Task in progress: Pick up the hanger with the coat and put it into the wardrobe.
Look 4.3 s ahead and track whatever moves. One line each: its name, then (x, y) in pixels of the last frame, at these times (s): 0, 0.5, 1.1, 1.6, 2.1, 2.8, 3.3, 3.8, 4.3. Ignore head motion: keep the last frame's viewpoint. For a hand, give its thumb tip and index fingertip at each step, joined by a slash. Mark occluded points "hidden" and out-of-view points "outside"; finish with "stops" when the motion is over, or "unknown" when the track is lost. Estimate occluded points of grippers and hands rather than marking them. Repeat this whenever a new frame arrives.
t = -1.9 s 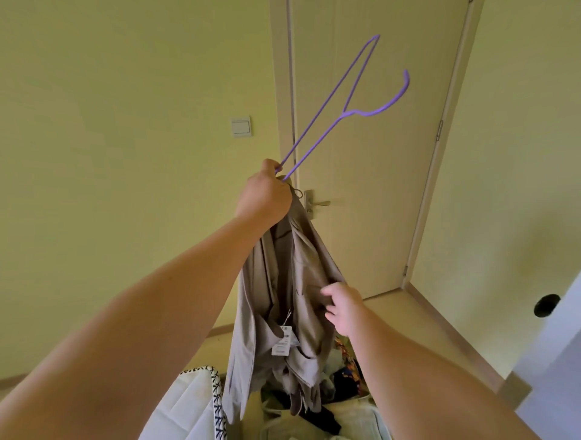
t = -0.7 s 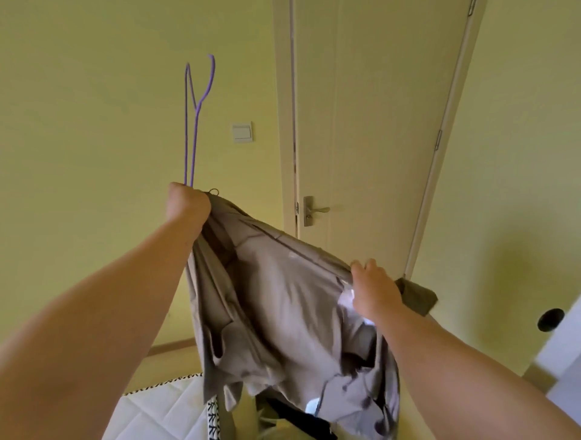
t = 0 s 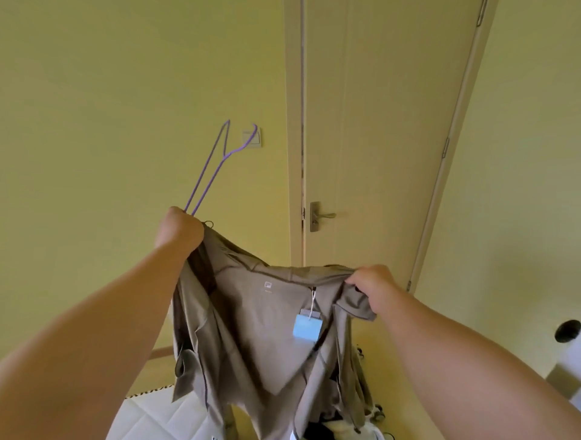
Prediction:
purple hanger: (218, 161) (237, 180) (271, 234) (294, 270) (307, 260) (308, 266) (310, 259) (334, 250) (326, 276)
gray-brown coat: (271, 340) (273, 338) (301, 356) (297, 367) (292, 355) (293, 354) (295, 345) (287, 360) (294, 366)
left hand: (186, 226)/(185, 220) (186, 243)/(205, 237) (197, 281)/(232, 280) (208, 275)/(236, 288) (221, 257)/(240, 273) (243, 260)/(250, 259) (227, 238)/(234, 226) (228, 291)/(228, 283) (258, 254)/(239, 265)
right hand: (348, 285)/(354, 289) (370, 263)/(366, 266) (367, 256)/(375, 256) (360, 267)/(372, 264) (354, 271)/(340, 260) (312, 248)/(319, 269) (323, 242)/(324, 260) (349, 259)/(341, 262) (329, 261)/(346, 273)

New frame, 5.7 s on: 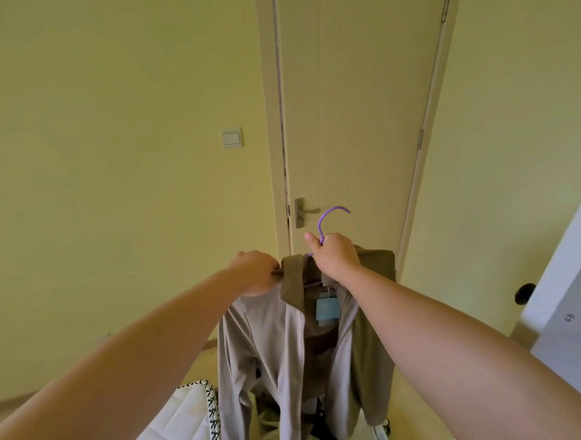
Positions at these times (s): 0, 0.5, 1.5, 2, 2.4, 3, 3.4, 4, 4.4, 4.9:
purple hanger: (318, 247) (299, 220) (278, 222) (294, 226) (295, 215) (302, 220) (292, 218) outside hidden hidden
gray-brown coat: (304, 340) (287, 326) (287, 335) (292, 340) (291, 333) (283, 320) (281, 366) outside hidden hidden
left hand: (281, 274)/(273, 278) (247, 231)/(249, 239) (225, 242)/(231, 250) (226, 251)/(230, 255) (252, 225)/(260, 220) (267, 229)/(273, 221) (259, 223)/(267, 220) (428, 256)/(484, 284) outside unknown
right hand: (308, 232)/(321, 256) (337, 247)/(342, 220) (326, 233)/(325, 232) (317, 232)/(311, 231) (321, 224)/(312, 220) (323, 233)/(318, 229) (311, 230)/(309, 225) outside outside unknown

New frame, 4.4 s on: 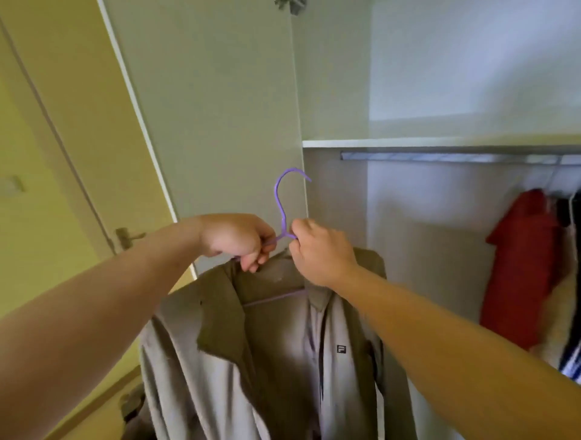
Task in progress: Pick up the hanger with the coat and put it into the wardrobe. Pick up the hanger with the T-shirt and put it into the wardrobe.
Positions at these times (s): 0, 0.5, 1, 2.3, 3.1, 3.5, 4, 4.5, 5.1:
purple hanger: (284, 236) (460, 216) (527, 181) (541, 174) hidden hidden hidden hidden hidden
gray-brown coat: (272, 358) (424, 316) (485, 293) (497, 279) hidden hidden hidden hidden hidden
left hand: (238, 265)/(259, 250) (440, 249)/(446, 249) (526, 203)/(531, 206) (422, 218)/(428, 220) outside outside outside outside outside
right hand: (295, 238)/(299, 237) (462, 247)/(476, 263) (536, 242)/(536, 250) (465, 216)/(466, 231) (58, 424)/(78, 422) outside outside outside outside

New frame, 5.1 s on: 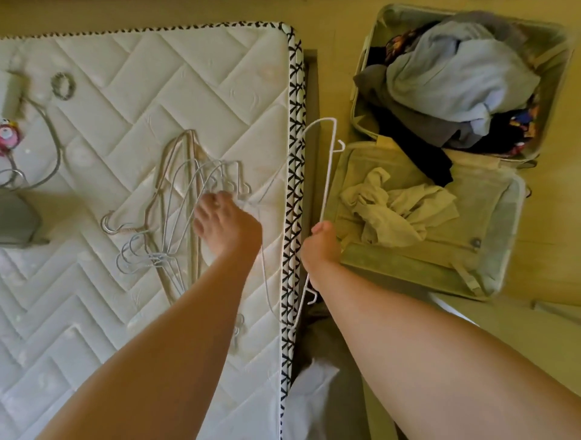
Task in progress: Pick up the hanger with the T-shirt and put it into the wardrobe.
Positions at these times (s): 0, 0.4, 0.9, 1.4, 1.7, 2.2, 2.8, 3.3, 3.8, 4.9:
white wire hanger: (295, 220) (336, 211) (362, 181) (348, 191) (367, 162) hidden hidden hidden hidden hidden
white T-shirt: (398, 209) (398, 209) (398, 209) (396, 204) (403, 191) outside hidden hidden hidden hidden
left hand: (238, 223)/(226, 199) (316, 199)/(325, 211) (363, 177)/(371, 191) (348, 190)/(356, 201) (373, 164)/(375, 171) unknown

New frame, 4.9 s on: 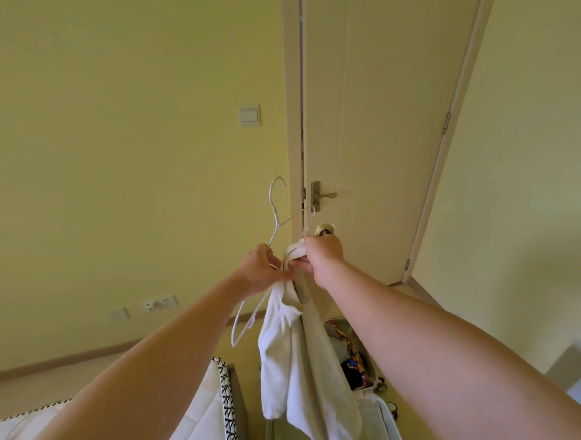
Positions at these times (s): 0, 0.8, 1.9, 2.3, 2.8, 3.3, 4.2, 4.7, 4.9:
white wire hanger: (275, 249) (274, 229) (281, 227) (278, 236) (284, 234) (275, 255) (272, 244) (274, 242) (282, 234)
white T-shirt: (304, 354) (301, 328) (293, 338) (295, 335) (293, 329) (286, 338) (275, 332) (280, 334) (285, 340)
left hand: (297, 275)/(274, 262) (267, 254)/(263, 236) (235, 232)/(244, 239) (224, 236)/(232, 241) (226, 234)/(236, 234) (213, 246)/(222, 249) (221, 230)/(242, 229) (229, 236)/(236, 241) (226, 239)/(237, 235)
right hand: (307, 243)/(306, 240) (346, 249)/(343, 261) (358, 280)/(350, 286) (363, 275)/(359, 273) (369, 284)/(362, 286) (358, 281)/(343, 276) (323, 285)/(321, 289) (325, 284)/(322, 288) (327, 278)/(326, 285)

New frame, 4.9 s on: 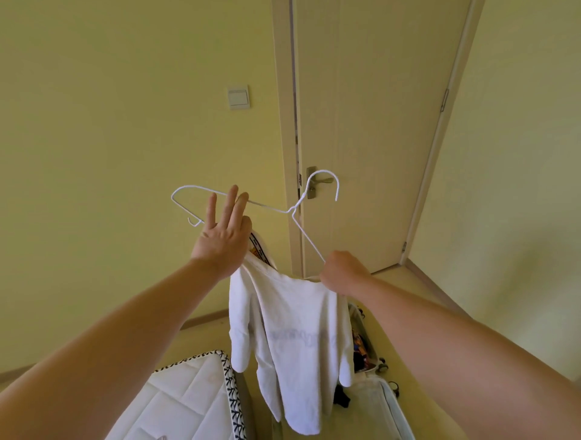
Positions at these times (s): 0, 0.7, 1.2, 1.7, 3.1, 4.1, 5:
white wire hanger: (283, 227) (313, 205) (308, 222) (309, 231) (305, 227) (306, 221) (303, 202)
white T-shirt: (292, 340) (288, 326) (289, 329) (294, 332) (298, 298) (295, 307) (307, 307)
left hand: (224, 236)/(235, 230) (228, 237)/(236, 226) (259, 227)/(261, 231) (266, 233)/(268, 236) (230, 225)/(245, 216) (262, 221)/(255, 236) (262, 208)/(257, 203)
right hand: (332, 271)/(332, 278) (342, 262)/(339, 265) (350, 271)/(349, 281) (335, 250)/(324, 249) (305, 215)/(319, 239) (345, 229)/(343, 232) (329, 206)/(345, 226)

